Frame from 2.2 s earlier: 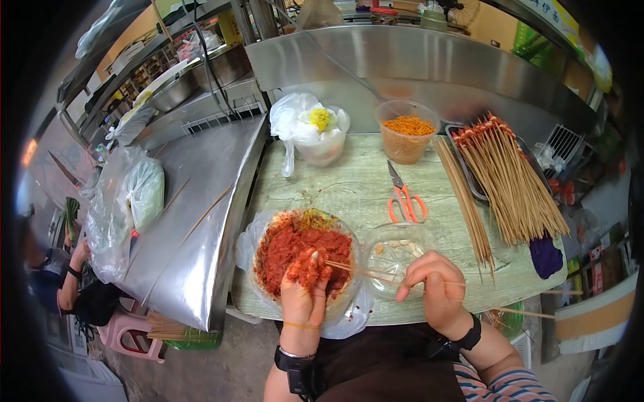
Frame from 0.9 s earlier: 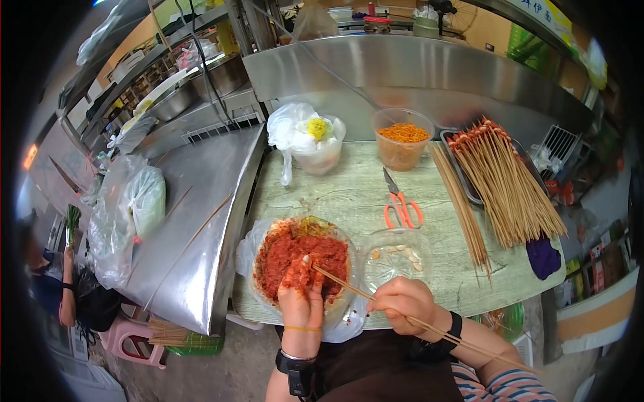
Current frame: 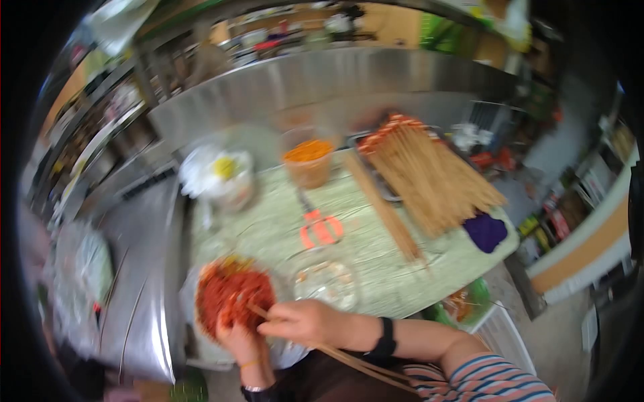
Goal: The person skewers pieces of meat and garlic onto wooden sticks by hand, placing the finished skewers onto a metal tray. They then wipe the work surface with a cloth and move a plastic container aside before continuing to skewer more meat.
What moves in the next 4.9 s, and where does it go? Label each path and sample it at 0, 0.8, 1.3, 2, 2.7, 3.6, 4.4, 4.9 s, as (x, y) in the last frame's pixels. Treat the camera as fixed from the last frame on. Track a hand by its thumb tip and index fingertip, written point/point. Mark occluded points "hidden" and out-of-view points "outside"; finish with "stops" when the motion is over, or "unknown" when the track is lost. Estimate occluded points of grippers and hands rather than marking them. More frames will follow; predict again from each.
pair of wooden skewers: hidden hidden hidden (383, 207) (396, 244) (405, 256) (384, 242) (431, 236)
piece of red marinated meat: hidden hidden hidden hidden (233, 322) (196, 308) (231, 309) (240, 308)
left hand: (236, 303)/(231, 292) (218, 308)/(213, 287) (225, 306)/(213, 291) (223, 307)/(212, 291) (237, 321)/(236, 315) (209, 315)/(206, 306) (240, 300)/(234, 288) (245, 299)/(246, 293)
right hand: (284, 335)/(266, 329) (421, 155)/(413, 150) (375, 207)/(373, 204) (379, 194)/(381, 199) (352, 277)/(351, 274) (347, 286)/(341, 282) (335, 270)/(330, 273) (369, 242)/(365, 253)

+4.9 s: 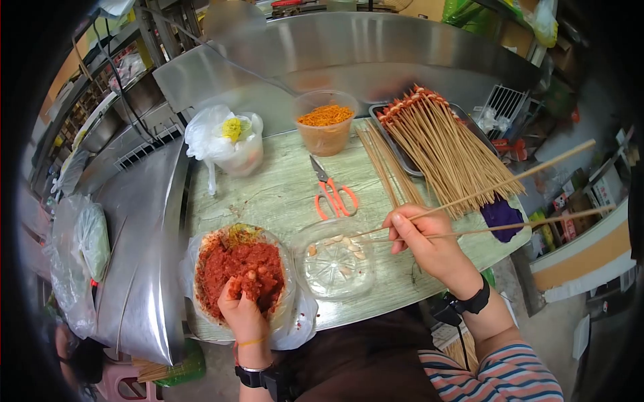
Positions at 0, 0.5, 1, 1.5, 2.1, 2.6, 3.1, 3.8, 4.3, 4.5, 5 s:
pair of wooden skewers: (465, 218) (468, 208) (392, 218) (408, 274) (401, 285) (386, 318) (390, 310) (381, 324) (380, 332) (380, 334) (369, 343)
peeled garlic clove: hidden (356, 247) (276, 274) (258, 278) (244, 274) (237, 274) (235, 274) (232, 273) (234, 273) (233, 273) (229, 277)
left hand: (250, 276)/(252, 269) (253, 277)/(255, 271) (240, 274)/(256, 266) (264, 277)/(263, 266) (241, 274)/(239, 260) (232, 275)/(233, 262) (229, 277)/(231, 262) stops
right hand: (397, 219)/(390, 231) (389, 223)/(386, 238) (373, 206)/(357, 230) (322, 272)/(316, 280) (337, 274)/(325, 283) (308, 301)/(303, 300) (318, 296)/(313, 297) (302, 309)/(299, 305) (292, 308)/(289, 307) (286, 309)/(285, 307) (279, 312)/(279, 309)

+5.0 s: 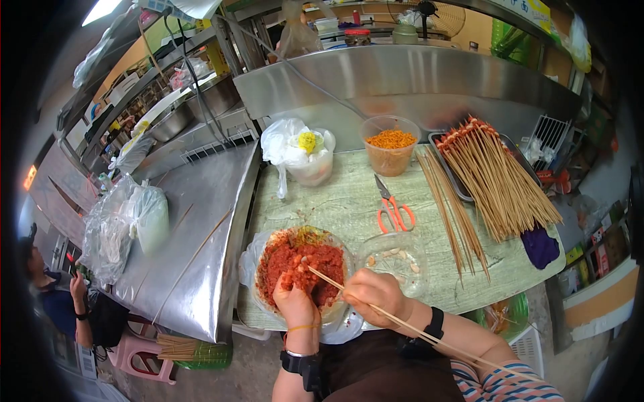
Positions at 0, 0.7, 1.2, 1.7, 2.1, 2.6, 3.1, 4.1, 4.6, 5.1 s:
pair of wooden skewers: (418, 333) (406, 316) hidden hidden hidden hidden hidden hidden hidden hidden
pair of wooden skewers: hidden hidden hidden hidden hidden hidden hidden (469, 208) (411, 290) (438, 283)
left hand: (300, 269)/(298, 259) (302, 269)/(300, 259) (299, 269)/(288, 251) (299, 271)/(287, 256) (297, 269)/(290, 257) (299, 269)/(295, 258) (302, 270)/(299, 258) (301, 269)/(298, 258) (300, 271)/(293, 257) (297, 271)/(292, 258)
right hand: (345, 298)/(346, 295) (349, 291)/(349, 286) (507, 172)/(496, 164) (465, 166)/(458, 166) (450, 207)/(451, 206) (444, 214)/(453, 213) (446, 218)/(452, 221) (464, 192)/(461, 194) (428, 284)/(428, 271) (448, 260)/(449, 258)

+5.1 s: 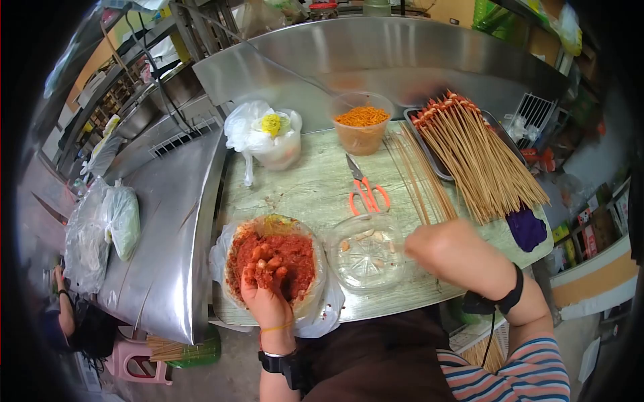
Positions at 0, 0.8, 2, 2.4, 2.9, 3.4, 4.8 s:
pair of wooden skewers: (415, 276) (463, 262) (453, 267) (454, 268) (458, 257) (419, 248) (522, 250)
piece of red marinated meat: hidden (232, 280) (228, 254) (241, 261) (253, 270) (275, 275) (276, 274)
left hand: (263, 266)/(257, 253) (240, 279)/(236, 270) (234, 252)/(238, 247) (249, 253)/(250, 247) (261, 261)/(264, 256) (278, 268)/(276, 257) (280, 266)/(277, 257)
right hand: (425, 250)/(426, 248) (404, 270)/(401, 277) (413, 259)/(401, 271) (414, 259)/(402, 271) (439, 241)/(420, 254) (403, 231)/(380, 249) (540, 227)/(523, 241)

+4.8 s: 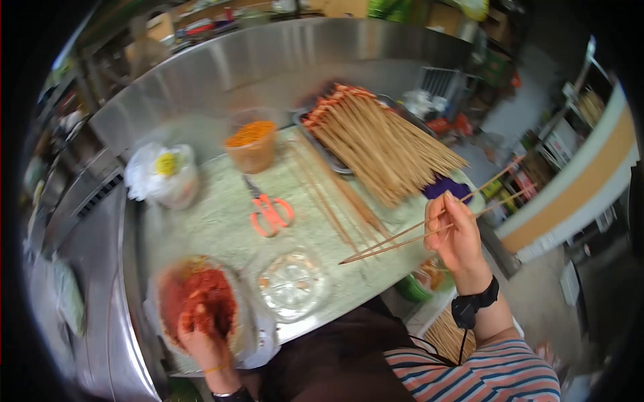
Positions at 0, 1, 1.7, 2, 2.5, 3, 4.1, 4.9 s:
pair of wooden skewers: hidden hidden (430, 232) (391, 220) (370, 227) (373, 208) (278, 315) (312, 333)
peeled garlic clove: hidden hidden hidden (278, 258) (278, 258) (278, 256) (192, 303) (204, 295)
right hand: (453, 194)/(435, 214) (470, 278)/(466, 283) (375, 229)/(366, 251) (323, 246)/(327, 263) (317, 231)/(318, 246) (304, 231)/(311, 245) (254, 320)/(251, 315) (260, 330)/(256, 328)

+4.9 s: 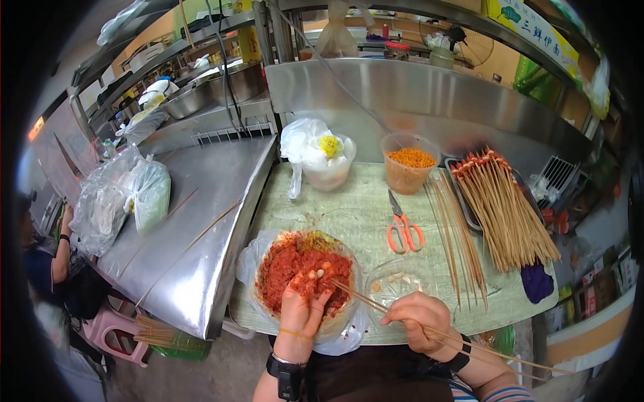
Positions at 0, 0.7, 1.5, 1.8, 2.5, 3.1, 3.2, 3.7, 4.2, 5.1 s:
pair of wooden skewers: (443, 336) (437, 307) (424, 312) (430, 317) (436, 334) (437, 336) (438, 335) (432, 336) (417, 345) (416, 349)
right hand: (404, 320)/(391, 318) (420, 293)/(398, 297) (417, 301)/(396, 303) (411, 307)/(391, 307) (393, 314)/(385, 316) (398, 314)/(384, 312) (399, 313)/(385, 311) (385, 315)/(379, 307) (372, 319)/(377, 289) (381, 327)/(372, 318)

